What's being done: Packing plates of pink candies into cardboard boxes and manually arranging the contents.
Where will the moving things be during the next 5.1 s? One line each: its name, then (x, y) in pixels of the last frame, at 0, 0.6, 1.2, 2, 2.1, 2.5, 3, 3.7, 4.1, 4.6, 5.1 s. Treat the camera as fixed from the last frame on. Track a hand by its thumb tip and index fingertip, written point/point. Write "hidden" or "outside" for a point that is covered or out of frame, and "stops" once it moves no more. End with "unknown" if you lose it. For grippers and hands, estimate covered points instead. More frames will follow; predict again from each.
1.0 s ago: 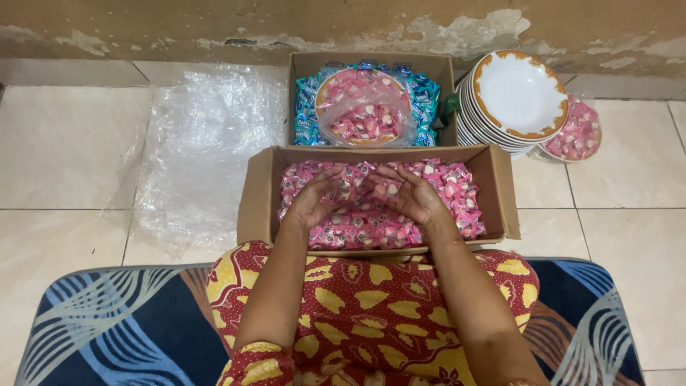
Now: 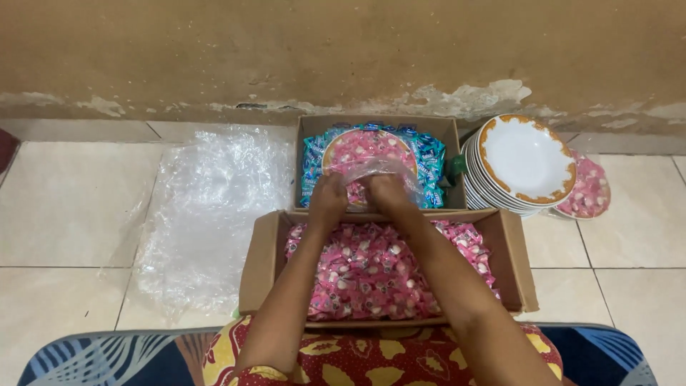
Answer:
plate of pink candies in a clear plastic bag: (370, 164) (369, 172) (387, 180) (374, 230) (366, 231) (364, 205) (374, 199) (366, 209) (346, 205) (362, 217) (340, 211)
left hand: (345, 183)/(346, 182) (333, 173)/(323, 165) (337, 173)/(340, 177) (318, 220)/(324, 218) (307, 225)/(320, 220) (307, 210)/(317, 207) (315, 198)/(323, 198) (307, 211)/(316, 208) (295, 216)/(302, 212) (306, 218)/(311, 212) (285, 221)/(294, 218)
right hand: (365, 191)/(360, 187) (412, 182)/(410, 180) (441, 161)/(428, 164) (479, 235)/(464, 203) (501, 230)/(494, 208) (515, 271)/(520, 257) (417, 264)/(425, 257) (455, 260)/(494, 213) (515, 227)/(547, 196) (544, 219)/(548, 213) (538, 220)/(539, 204)

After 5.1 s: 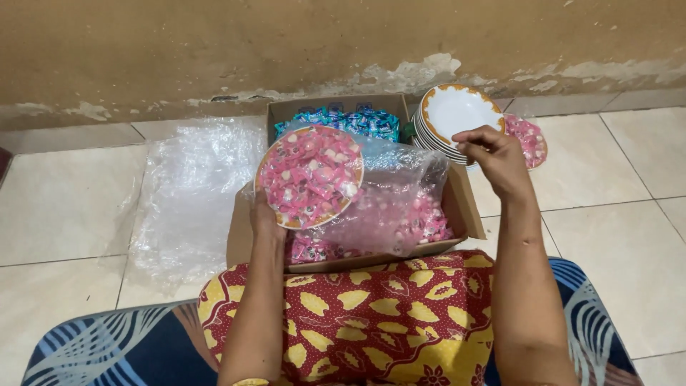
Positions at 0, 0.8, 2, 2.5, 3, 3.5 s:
plate of pink candies in a clear plastic bag: (310, 177) (312, 165) (345, 162) (375, 159) (374, 165) (406, 160)
left hand: (262, 188)/(271, 188) (267, 174)/(275, 177) (296, 181)/(308, 180) (328, 166)/(340, 167) (332, 161)/(341, 156) (356, 157)/(366, 153)
right hand: (460, 149)/(457, 135) (464, 140)/(492, 124) (410, 164)/(390, 142) (435, 167)/(407, 152) (456, 175)/(426, 158) (467, 168)/(434, 161)

